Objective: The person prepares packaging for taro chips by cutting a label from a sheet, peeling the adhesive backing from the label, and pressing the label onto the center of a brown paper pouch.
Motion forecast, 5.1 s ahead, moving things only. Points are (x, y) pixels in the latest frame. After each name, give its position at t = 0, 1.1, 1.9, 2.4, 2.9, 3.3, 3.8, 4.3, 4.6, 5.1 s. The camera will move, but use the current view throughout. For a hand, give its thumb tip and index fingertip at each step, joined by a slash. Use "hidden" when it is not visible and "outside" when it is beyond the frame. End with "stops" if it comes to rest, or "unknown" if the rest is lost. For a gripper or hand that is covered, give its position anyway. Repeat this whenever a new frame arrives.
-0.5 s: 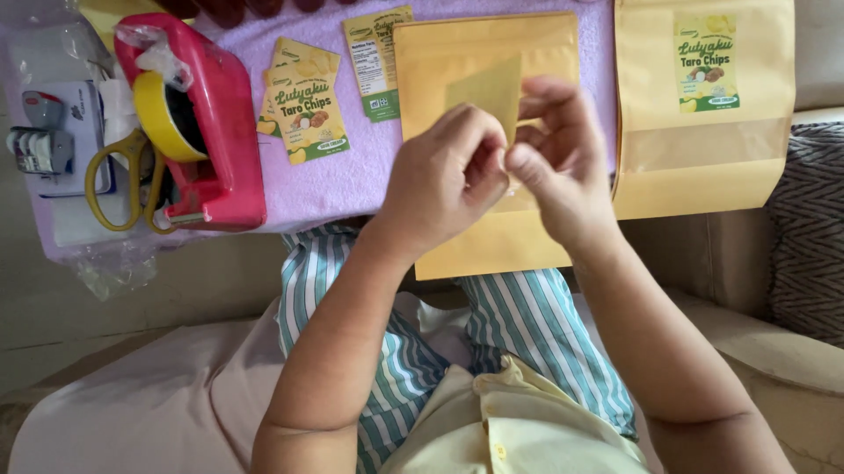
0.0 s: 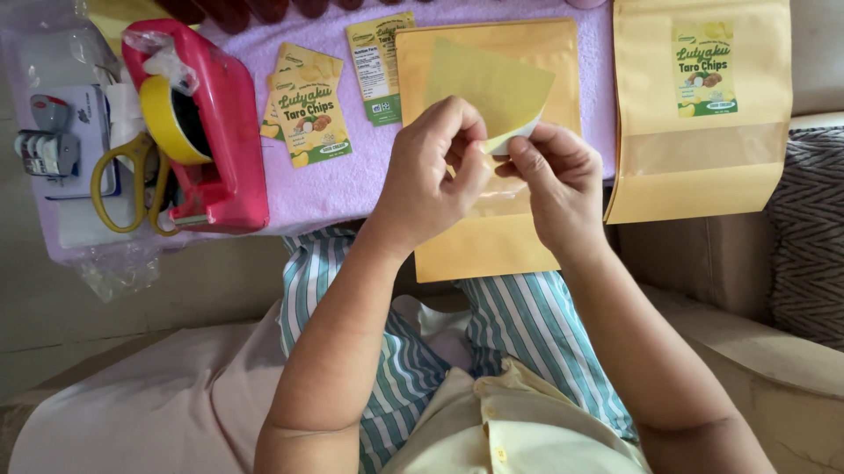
yellow taro chips sticker label: (491, 92) (532, 104) (519, 131) (500, 120) (490, 114) stops
left hand: (476, 142)/(475, 144) (507, 121)/(509, 95) (503, 124)/(494, 115) (472, 115)/(473, 96) (460, 112)/(461, 104) (458, 116)/(467, 105) (457, 118)/(467, 106) (457, 117)/(467, 104) (460, 117)/(468, 104) (461, 125)/(479, 77)
right hand: (515, 144)/(513, 132) (536, 140)/(531, 111) (511, 133)/(516, 112) (514, 108)/(535, 125) (503, 104)/(518, 102) (505, 106)/(514, 105) (503, 108)/(513, 108) (502, 108)/(512, 108) (504, 109)/(512, 107) (507, 113)/(493, 80)

